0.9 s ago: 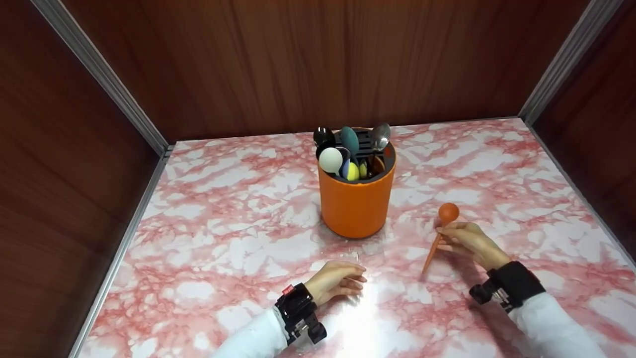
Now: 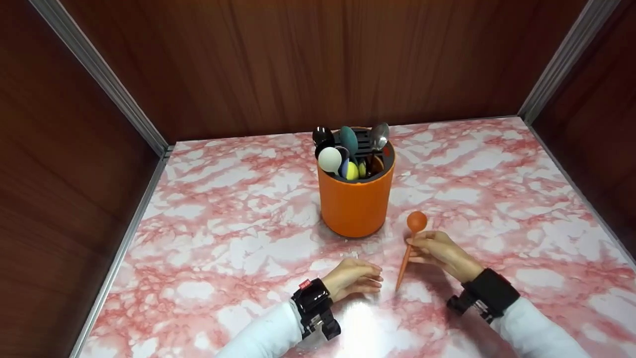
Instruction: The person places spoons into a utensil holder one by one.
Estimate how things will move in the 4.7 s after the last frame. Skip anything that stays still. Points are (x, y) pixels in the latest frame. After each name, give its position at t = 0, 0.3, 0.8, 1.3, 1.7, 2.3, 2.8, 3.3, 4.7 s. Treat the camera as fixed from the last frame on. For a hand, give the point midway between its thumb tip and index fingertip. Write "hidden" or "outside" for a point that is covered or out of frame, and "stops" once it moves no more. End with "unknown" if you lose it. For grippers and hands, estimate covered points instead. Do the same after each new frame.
orange plastic spoon: (408, 251) (400, 254) (392, 258) (393, 256) (396, 248) (400, 231) (402, 209) (403, 187) (395, 128)
left hand: (386, 269) (389, 271) (391, 276) (391, 275) (392, 271) (394, 257) (395, 236) (392, 213) (370, 226)
right hand: (412, 238) (405, 241) (398, 244) (398, 242) (402, 235) (407, 218) (410, 197) (410, 175) (402, 119)

